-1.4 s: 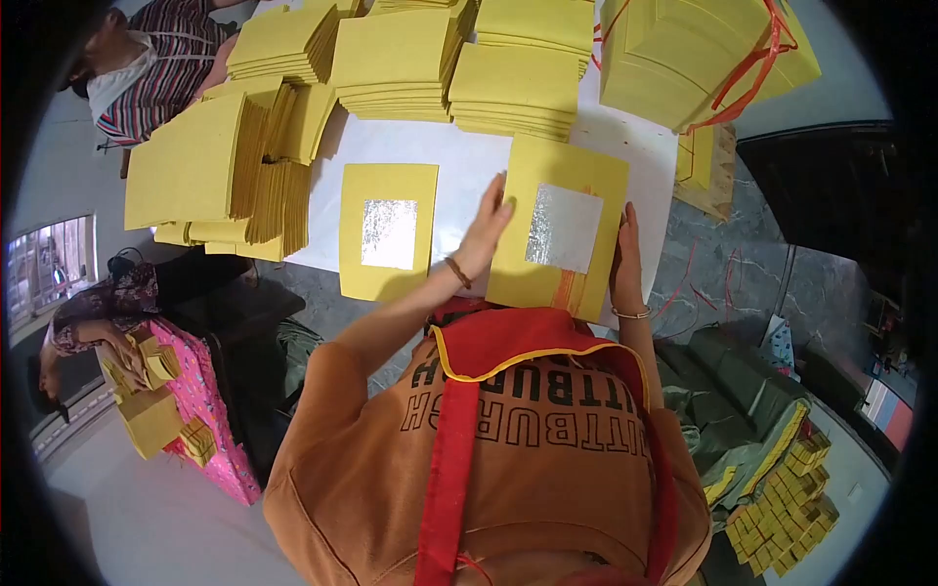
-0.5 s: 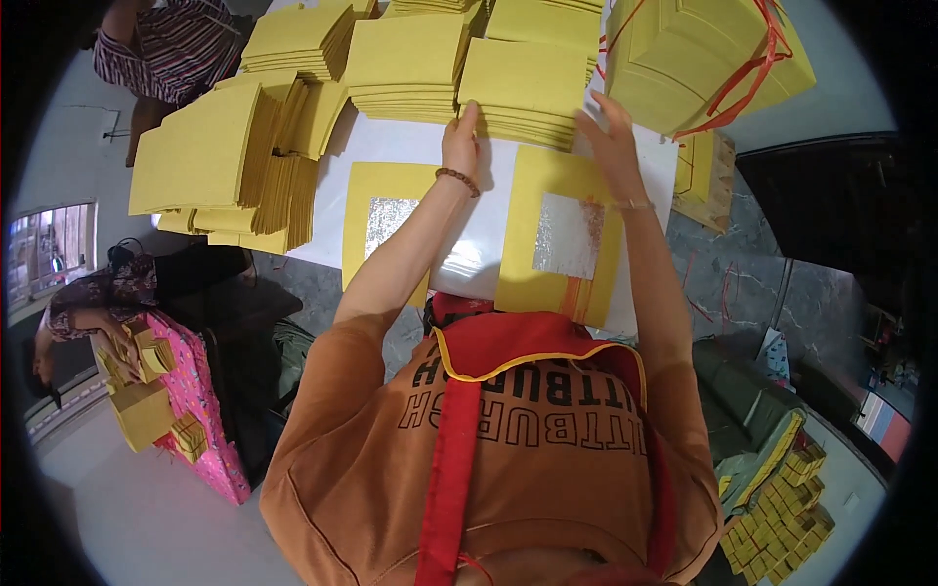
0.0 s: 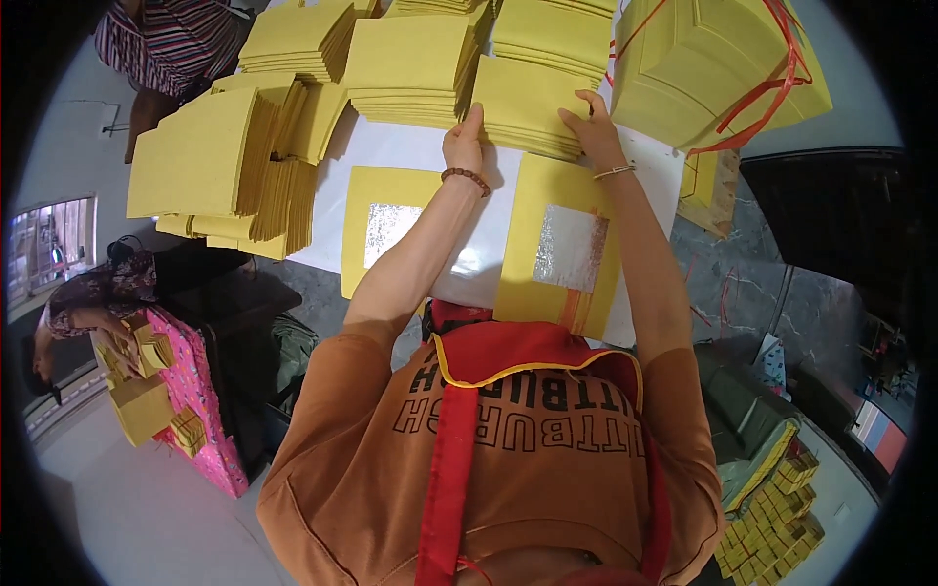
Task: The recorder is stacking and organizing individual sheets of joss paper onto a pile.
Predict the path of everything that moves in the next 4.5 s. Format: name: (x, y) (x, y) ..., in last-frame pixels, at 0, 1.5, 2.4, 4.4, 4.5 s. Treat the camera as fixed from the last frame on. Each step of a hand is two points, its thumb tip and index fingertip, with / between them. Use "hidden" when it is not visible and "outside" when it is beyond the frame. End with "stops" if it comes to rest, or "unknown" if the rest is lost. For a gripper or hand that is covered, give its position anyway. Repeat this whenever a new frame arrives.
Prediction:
stack of folded yellow joss paper: (528, 104) (561, 108) (554, 125) (539, 103) (539, 104)
left hand: (474, 104)/(481, 118) (521, 130)/(511, 83) (503, 109)/(488, 69) (497, 114)/(484, 100) (498, 115)/(482, 100)
right hand: (560, 111)/(575, 94) (585, 142)/(600, 105) (591, 151)/(557, 143) (569, 105)/(564, 115) (569, 105)/(564, 114)

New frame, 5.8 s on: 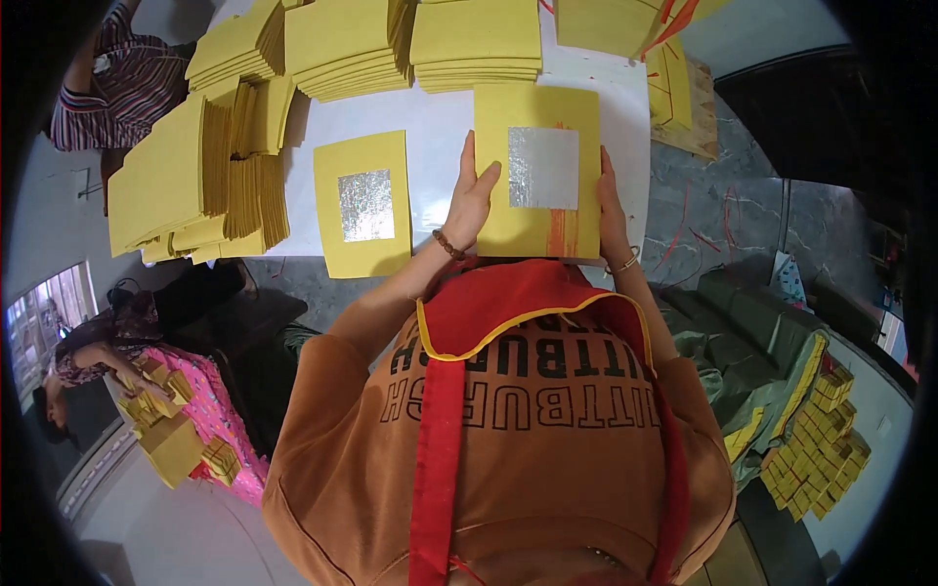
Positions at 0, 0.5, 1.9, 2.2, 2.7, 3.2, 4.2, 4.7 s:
thin bunch of yellow joss paper sheets: hidden (537, 169) (538, 193) (538, 192) (539, 190) (541, 187) (546, 177) (542, 188)
left hand: (497, 164)/(473, 135) (509, 251)/(526, 221) (508, 215)/(507, 217) (508, 209)/(508, 212) (505, 207)/(507, 211) (509, 235)/(551, 224) (514, 210)/(514, 195) (482, 194)/(512, 179)
right hand: (606, 173)/(599, 149) (586, 206)/(570, 197) (604, 196)/(573, 193) (570, 219)/(570, 187) (572, 217)/(570, 189) (581, 202)/(573, 187) (588, 198)/(584, 173) (587, 206)/(585, 191)

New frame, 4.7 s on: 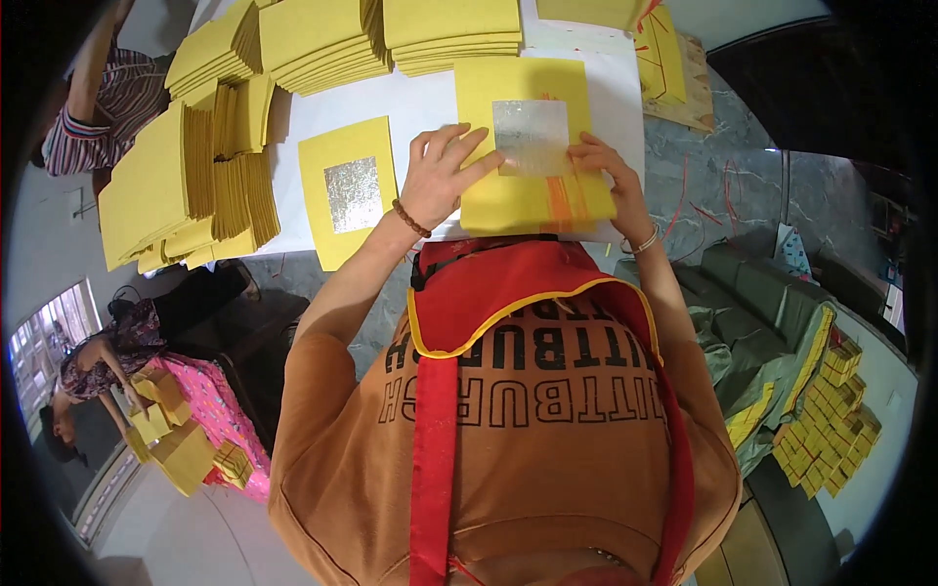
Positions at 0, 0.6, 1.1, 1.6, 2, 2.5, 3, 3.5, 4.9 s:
thin bunch of yellow joss paper sheets: (532, 164) (534, 143) (529, 137) (528, 135) (526, 140) (529, 137) (542, 89) (456, 8) hidden
left hand: (470, 174)/(499, 156) (485, 167)/(480, 156) (485, 153)/(474, 147) (497, 145)/(494, 105) (539, 174)/(546, 125) (536, 185)/(544, 137) (494, 120)/(524, 75) (445, 28)/(465, 2) (501, 233)/(515, 186)
right hand: (579, 180)/(576, 164) (567, 174)/(565, 155) (571, 158)/(577, 131) (569, 154)/(576, 130) (564, 167)/(579, 134) (539, 217)/(549, 169) (641, 155)/(622, 136) (593, 172)/(585, 161) (573, 160)/(566, 148)

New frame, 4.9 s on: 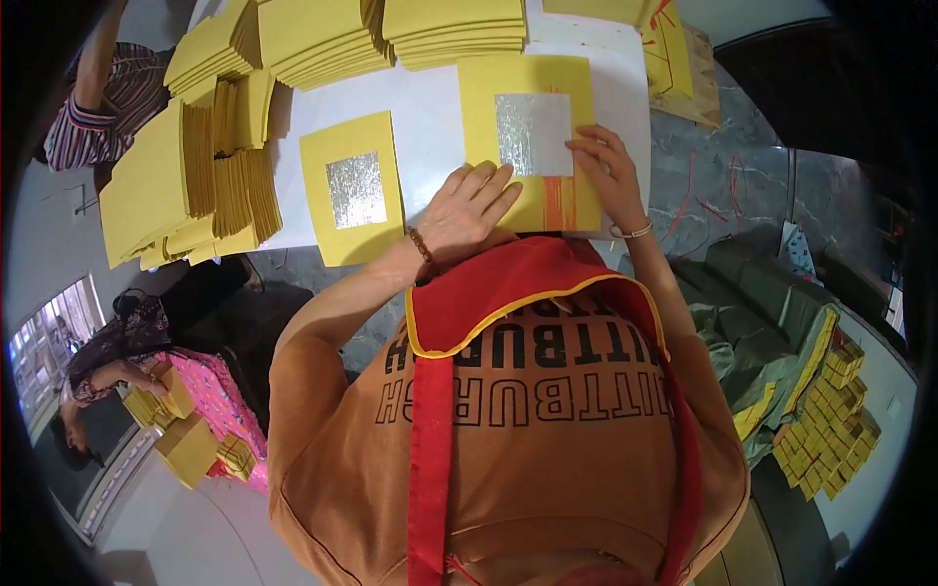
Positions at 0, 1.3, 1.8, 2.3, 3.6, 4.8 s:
thin bunch of yellow joss paper sheets: (531, 141) (531, 150) (532, 153) (532, 152) (538, 160) (527, 144)
left hand: (504, 231)/(520, 185) (506, 217)/(507, 210) (503, 203)/(504, 199) (503, 198)/(500, 197) (475, 177)/(503, 152) (488, 155)/(480, 143)
right hand: (578, 159)/(571, 146) (580, 152)/(571, 143) (581, 152)/(571, 144) (583, 149)/(571, 141) (595, 174)/(575, 156) (575, 163)/(580, 137)

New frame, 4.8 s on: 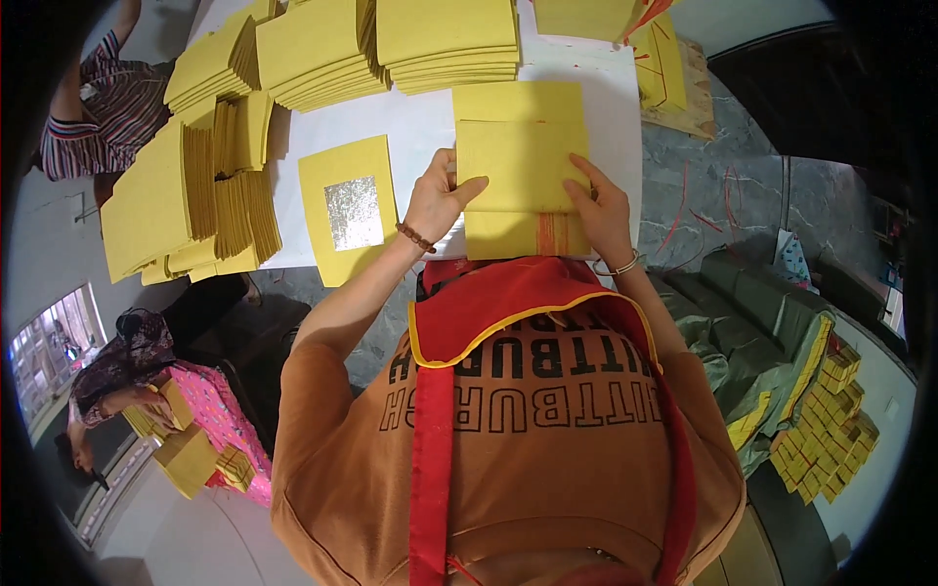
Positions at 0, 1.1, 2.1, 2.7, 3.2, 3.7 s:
thin bunch of yellow joss paper sheets: (522, 166) (526, 167) (447, 23) (454, 30) stops
left hand: (483, 177)/(476, 165) (529, 208)/(539, 158) (432, 43)/(454, 8) (465, 77)/(470, 33) (458, 85)/(475, 37) (460, 81)/(490, 44)
right hand: (569, 185)/(574, 158) (530, 242)/(545, 190) (616, 174)/(608, 164) (611, 197)/(622, 178) (601, 202)/(619, 181) (602, 202)/(621, 181)

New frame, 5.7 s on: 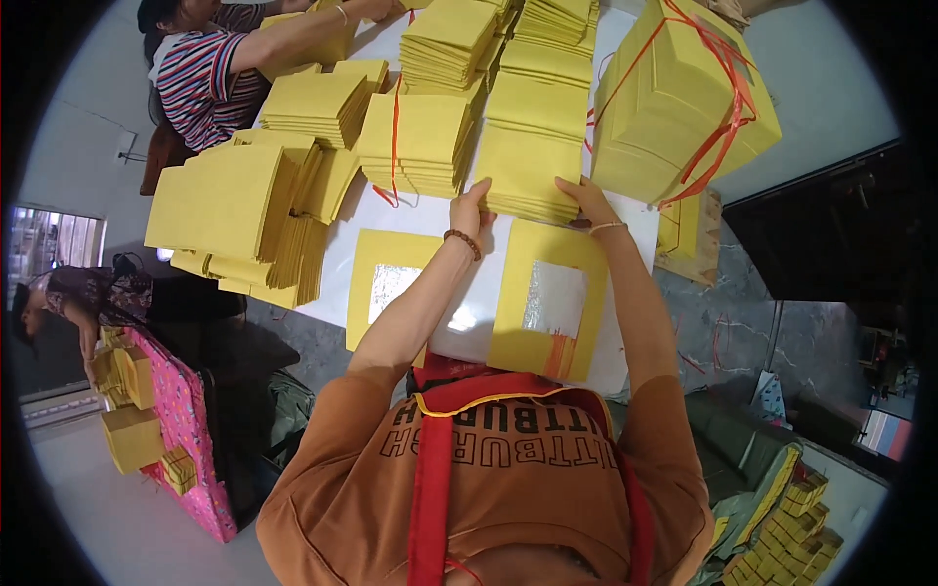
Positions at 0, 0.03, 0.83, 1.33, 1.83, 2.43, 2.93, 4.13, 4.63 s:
stack of folded yellow joss paper: (528, 176) (528, 176) (549, 185) (545, 176) (547, 180) (552, 192) (543, 140) (547, 162) (546, 159)
left hand: (485, 177)/(488, 189) (488, 180)/(490, 192) (510, 219)/(501, 170) (521, 211)/(501, 156) (516, 217)/(496, 166) (521, 236)/(502, 182) (545, 204)/(467, 117) (537, 210)/(511, 154) (531, 183)/(501, 142)
right hand: (557, 180)/(557, 178) (558, 181)/(558, 180) (575, 218)/(576, 179) (566, 221)/(577, 175) (566, 220)/(585, 173) (578, 227)/(604, 179) (576, 204)/(576, 171) (546, 195)/(574, 149) (570, 145)/(561, 138)

